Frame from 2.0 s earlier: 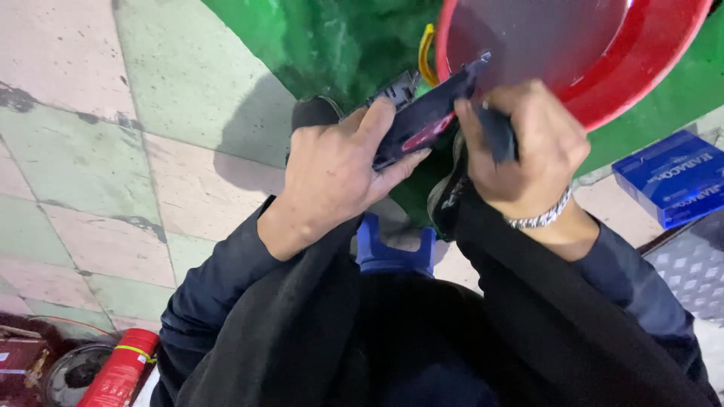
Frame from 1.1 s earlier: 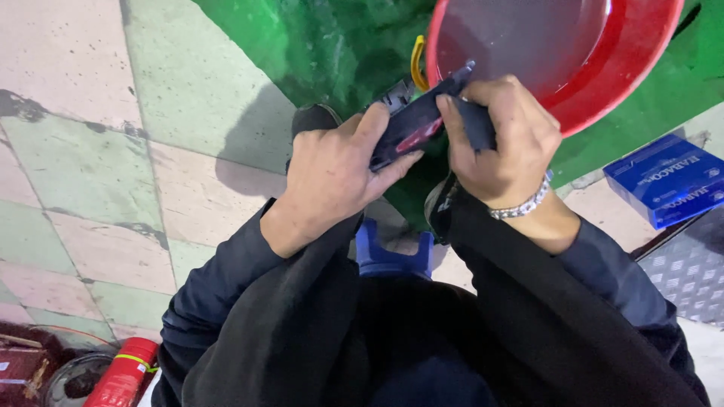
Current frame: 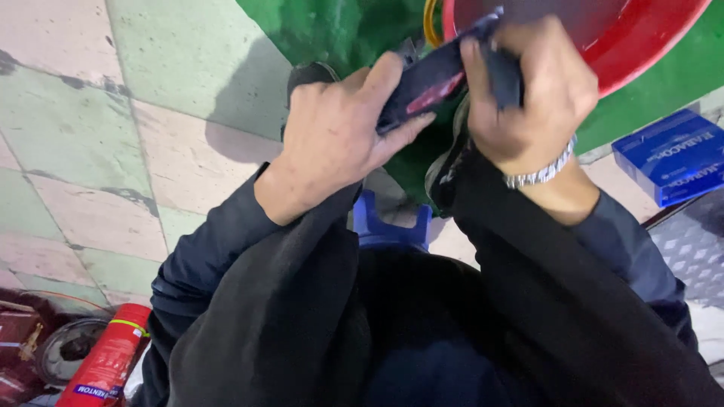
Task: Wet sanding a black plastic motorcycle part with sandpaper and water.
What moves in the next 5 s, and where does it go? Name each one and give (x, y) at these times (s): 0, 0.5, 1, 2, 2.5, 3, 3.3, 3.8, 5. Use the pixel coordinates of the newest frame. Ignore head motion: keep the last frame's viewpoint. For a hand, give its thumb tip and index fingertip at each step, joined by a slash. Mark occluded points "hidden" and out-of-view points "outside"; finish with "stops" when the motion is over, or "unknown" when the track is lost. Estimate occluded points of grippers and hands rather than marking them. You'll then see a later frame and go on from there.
black plastic motorcycle part with red patch: (431, 78) (431, 79) (426, 78) (426, 84) (425, 81) (418, 77) (414, 73) (416, 72) (432, 87)
folded dark sandpaper: (503, 77) (491, 105) (490, 105) (498, 84) (483, 127) (468, 142) (461, 154) (459, 168) (523, 63)
left hand: (429, 118)/(392, 69) (427, 118)/(391, 66) (424, 119)/(388, 64) (428, 125)/(388, 76) (424, 124)/(385, 72) (421, 118)/(374, 76) (419, 116)/(370, 76) (418, 114)/(371, 76) (431, 128)/(391, 77)
right hand: (474, 35)/(500, 50) (469, 65)/(489, 79) (465, 65)/(486, 79) (469, 48)/(495, 56) (456, 98)/(480, 107) (444, 116)/(468, 116) (460, 109)/(467, 132) (443, 142)/(462, 148) (480, 23)/(513, 49)

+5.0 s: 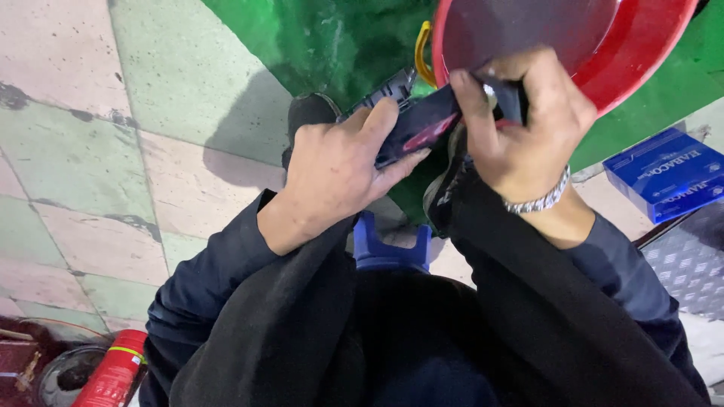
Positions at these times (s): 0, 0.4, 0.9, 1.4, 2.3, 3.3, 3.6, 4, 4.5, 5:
black plastic motorcycle part with red patch: (423, 119) (414, 113) (414, 113) (403, 102) (413, 98) (412, 100) (411, 98) (412, 104) stops
folded dark sandpaper: (506, 98) (480, 133) (485, 112) (532, 32) (481, 110) (475, 129) (494, 99) (474, 130) (475, 127) (477, 119)
left hand: (424, 156)/(385, 111) (418, 149)/(377, 107) (418, 149)/(379, 105) (409, 141)/(365, 102) (421, 137)/(375, 96) (415, 140)/(371, 102) (417, 141)/(373, 103) (414, 144)/(369, 109) stops
right hand: (464, 63)/(496, 86) (448, 102)/(473, 117) (443, 77)/(481, 94) (515, 24)/(544, 24) (438, 83)/(467, 90) (431, 114)/(465, 114) (441, 90)/(476, 101) (430, 116)/(464, 118) (430, 113)/(461, 113) (434, 103)/(463, 107)

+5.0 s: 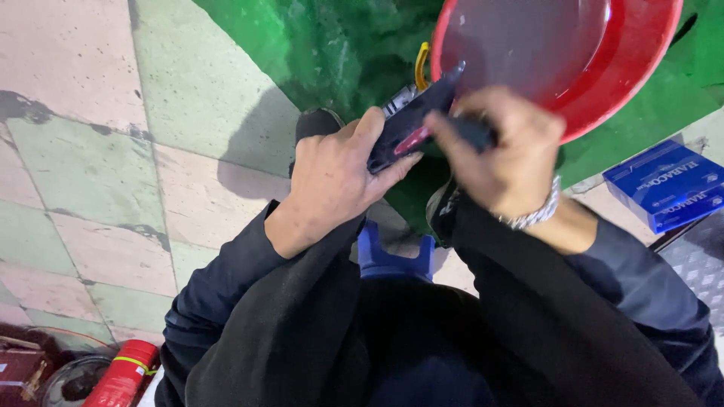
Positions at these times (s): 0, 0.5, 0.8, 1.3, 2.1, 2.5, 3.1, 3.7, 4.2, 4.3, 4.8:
folded dark sandpaper: (473, 131) (486, 120) (477, 127) (453, 148) (486, 113) (456, 141) (462, 137) (485, 114) (478, 156) (468, 159) (448, 177)
right hand: (432, 116)/(459, 120) (446, 93)/(476, 104) (439, 101)/(468, 111) (419, 131)/(449, 131) (444, 91)/(477, 100) (430, 110)/(456, 114) (426, 116)/(452, 122) (445, 90)/(480, 103) (460, 140)/(458, 96) (457, 163)/(446, 107) (463, 148)/(412, 133)

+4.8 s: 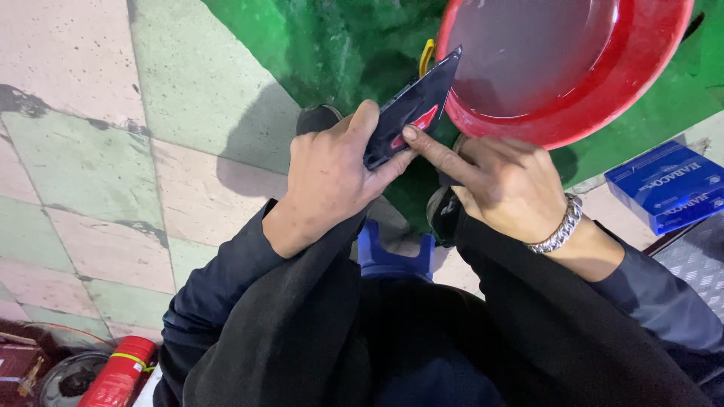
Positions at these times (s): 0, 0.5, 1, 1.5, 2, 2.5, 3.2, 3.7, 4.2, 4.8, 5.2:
black plastic motorcycle part with red patch: (411, 112) (413, 107) (412, 106) (406, 103) (404, 97) (418, 85) (415, 90) (407, 89) (401, 89) stops
folded dark sandpaper: (451, 176) (440, 179) (484, 151) (530, 120) (557, 72) (495, 102) (484, 109) (476, 108) (469, 109) (462, 111) (467, 107)
left hand: (413, 150)/(369, 119) (409, 150)/(369, 120) (413, 151)/(366, 119) (413, 142)/(364, 113) (413, 138)/(359, 115) (430, 142)/(387, 130) (421, 146)/(393, 122) (412, 143)/(385, 117) (411, 141)/(387, 115) (409, 144)/(385, 122) (410, 142)/(382, 127)
right hand: (467, 147)/(416, 131) (455, 151)/(407, 133) (449, 153)/(399, 145) (503, 99)/(531, 52) (531, 63)/(535, 62) (449, 95)/(474, 92) (433, 96)/(470, 93) (421, 95)/(455, 92) (416, 96)/(448, 92) (413, 92)/(442, 96) (415, 94)/(447, 93)

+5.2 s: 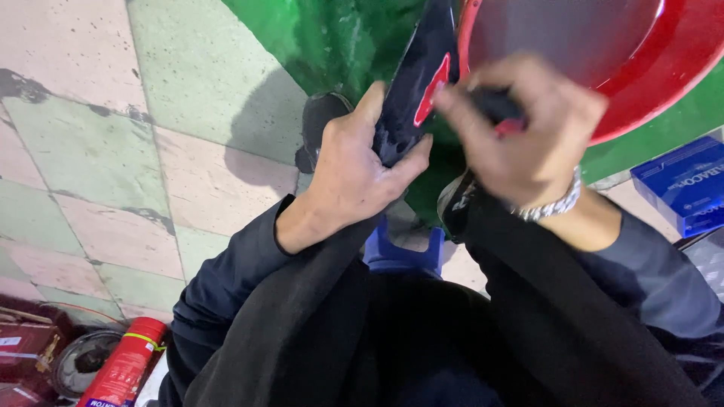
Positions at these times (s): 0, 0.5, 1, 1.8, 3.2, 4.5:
folded dark sandpaper: (493, 104) (491, 113) (498, 99) (486, 95) (497, 84) (483, 100)
left hand: (426, 141)/(396, 123) (427, 146)/(399, 123) (428, 142)/(400, 119) (425, 135)/(409, 103) stops
right hand: (435, 88)/(472, 88) (434, 95)/(468, 99) (439, 84)/(475, 79) (425, 81)/(458, 77) (435, 65)/(476, 62) (427, 80)/(456, 82)

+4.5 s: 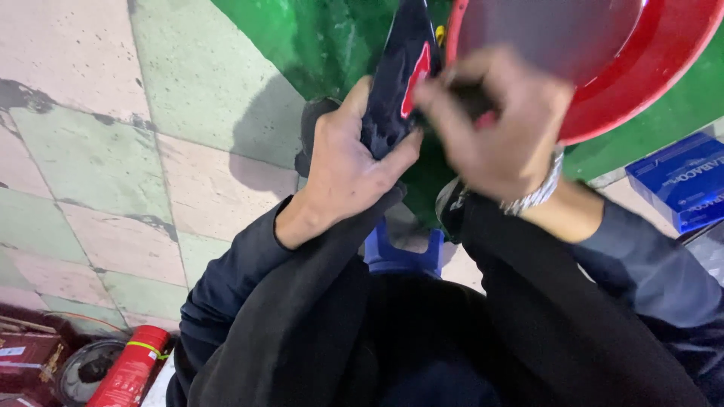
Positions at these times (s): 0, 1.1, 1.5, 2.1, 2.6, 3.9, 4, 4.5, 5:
folded dark sandpaper: (471, 98) (456, 121) (482, 81) (462, 112) (465, 97) (467, 95) (477, 83) (482, 73) (483, 76)
right hand: (417, 80)/(444, 81) (406, 110)/(433, 102) (421, 67)/(458, 63) (410, 96)/(433, 95) (413, 84)/(436, 82) (415, 85)/(440, 77) (423, 73)/(453, 64) (428, 63)/(461, 54) (430, 63)/(461, 57)

